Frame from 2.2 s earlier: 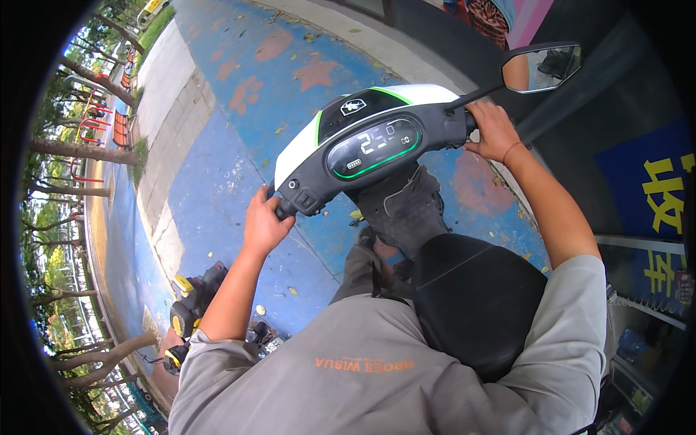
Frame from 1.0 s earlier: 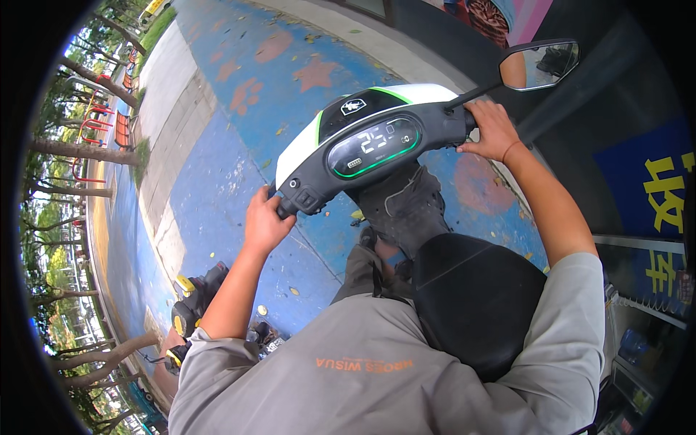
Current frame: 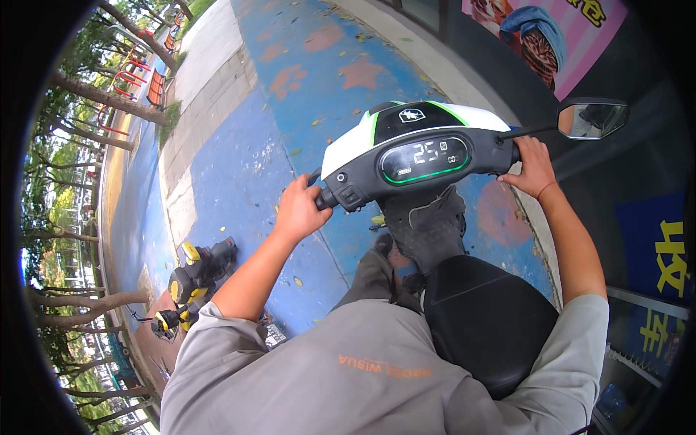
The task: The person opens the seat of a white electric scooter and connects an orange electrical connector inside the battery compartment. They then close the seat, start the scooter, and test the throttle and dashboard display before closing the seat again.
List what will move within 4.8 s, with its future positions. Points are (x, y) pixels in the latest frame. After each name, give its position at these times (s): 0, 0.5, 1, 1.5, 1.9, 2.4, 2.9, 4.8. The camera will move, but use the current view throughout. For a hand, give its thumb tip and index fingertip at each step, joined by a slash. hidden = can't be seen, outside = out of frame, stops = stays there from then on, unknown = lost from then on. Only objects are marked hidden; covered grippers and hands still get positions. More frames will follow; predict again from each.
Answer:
left hand: (324, 208)/(318, 197) (324, 209)/(317, 195) (331, 214)/(323, 184) (353, 194)/(331, 186) (360, 203)/(333, 185) (356, 204)/(329, 185) (357, 206)/(330, 182) (383, 206)/(356, 198)
right hand: (503, 179)/(513, 136) (502, 179)/(514, 136) (503, 178)/(513, 136) (516, 172)/(515, 140) (516, 174)/(516, 140) (503, 186)/(517, 142) (497, 187)/(515, 139) (553, 183)/(563, 153)

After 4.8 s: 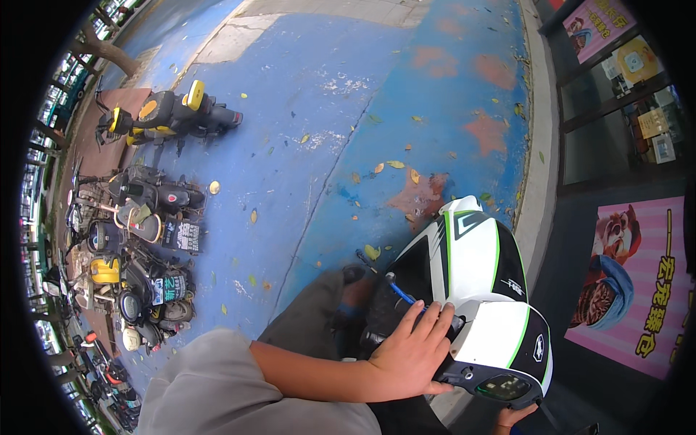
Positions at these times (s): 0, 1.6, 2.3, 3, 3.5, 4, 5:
left hand: (449, 384)/(435, 343) (447, 349)/(430, 303) (431, 321)/(423, 278) (428, 313)/(426, 269) (430, 314)/(426, 270) (429, 312)/(426, 270) (423, 316)/(424, 266)
right hand: (509, 397)/(534, 391) (520, 381)/(530, 382) (502, 381)/(530, 372) (502, 380)/(532, 371) (498, 380)/(532, 372) stops

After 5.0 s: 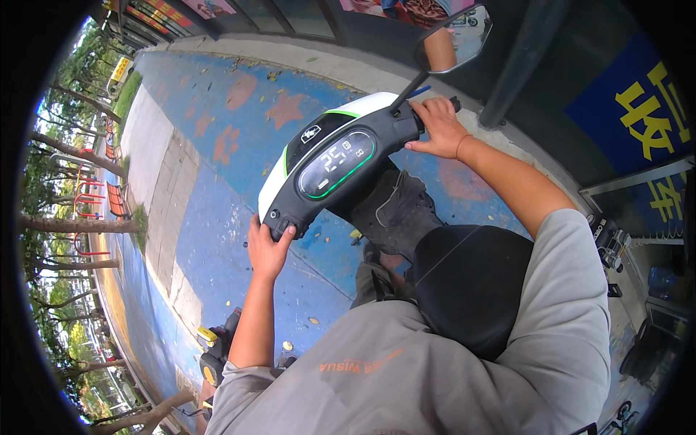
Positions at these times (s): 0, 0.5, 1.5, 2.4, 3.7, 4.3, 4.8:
left hand: (293, 229)/(267, 221) (293, 229)/(268, 222) (295, 230)/(270, 223) (259, 137)/(278, 146) (297, 133)/(316, 138) (290, 133)/(311, 139) (272, 144)/(281, 154)
right hand: (407, 149)/(410, 102) (415, 150)/(412, 104) (414, 150)/(412, 104) (446, 159)/(450, 113) (500, 171)/(500, 152) (487, 166)/(486, 146) (458, 163)/(462, 111)

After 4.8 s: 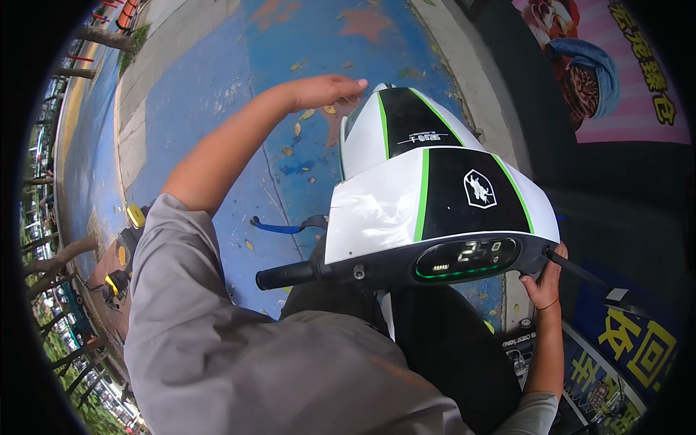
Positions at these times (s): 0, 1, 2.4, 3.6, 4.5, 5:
left hand: (367, 86)/(359, 96) (331, 261)/(320, 196) (341, 245)/(309, 222) (353, 259)/(319, 221) (385, 291)/(353, 239) (383, 295)/(348, 245)
right hand: (517, 280)/(555, 241) (534, 224)/(540, 206) (534, 218)/(537, 208) (536, 220)/(535, 210) (551, 229)/(547, 222) (561, 229)/(553, 221)

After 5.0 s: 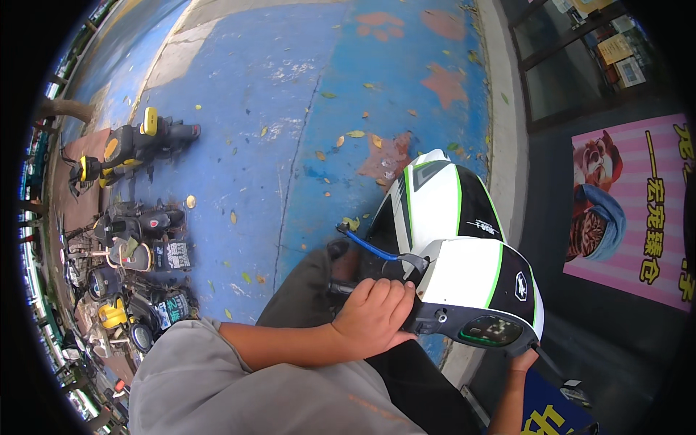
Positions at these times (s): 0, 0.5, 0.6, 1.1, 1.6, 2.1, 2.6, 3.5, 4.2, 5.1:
left hand: (411, 337)/(409, 286) (399, 323)/(395, 273) (393, 316)/(393, 271) (385, 293)/(388, 251) (386, 292)/(389, 252) (390, 301)/(392, 258) (397, 309)/(397, 261) (380, 282)/(381, 244) outside/(464, 395) outside/(461, 402)
right hand: (529, 334)/(524, 327) (514, 329)/(517, 328) (513, 328)/(516, 327) (515, 321)/(516, 317) (516, 321)/(517, 317) (515, 323)/(520, 313) (516, 322)/(519, 316) (507, 327)/(520, 306) (485, 424)/(475, 403) (347, 369)/(351, 367)

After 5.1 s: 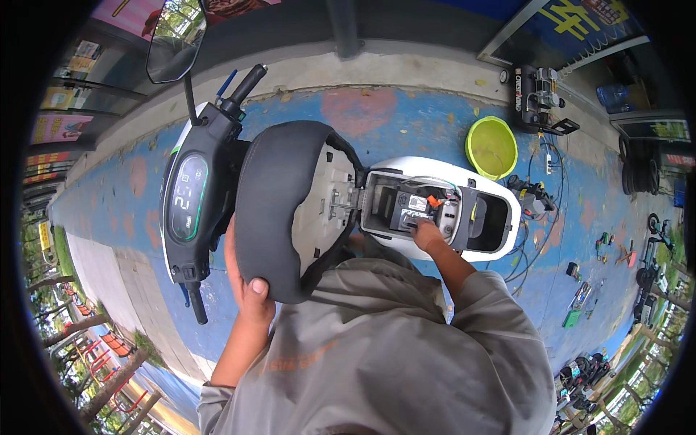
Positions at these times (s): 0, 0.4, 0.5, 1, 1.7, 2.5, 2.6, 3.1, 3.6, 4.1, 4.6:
black scooter seat: (289, 209) (288, 207) (288, 206) (288, 206) (289, 207) (290, 207) (293, 205) (302, 203) (280, 202) (283, 203) (297, 209)
left hand: (259, 281)/(241, 211) (248, 277)/(233, 212) (248, 277)/(232, 212) (251, 277)/(234, 210) (254, 279)/(237, 214) (255, 277)/(246, 205) (255, 276)/(248, 205) (252, 275)/(247, 209) (231, 268)/(231, 203) (245, 275)/(239, 205) (276, 292)/(258, 211)
right hand: (411, 231)/(415, 223) (403, 232)/(410, 222) (403, 232)/(410, 222) (405, 231)/(410, 220) (405, 232)/(410, 222) (404, 218)/(410, 221) (402, 218)/(409, 220) (405, 219)/(409, 221) (415, 227)/(415, 224) (412, 228)/(412, 225) (407, 239)/(407, 233)

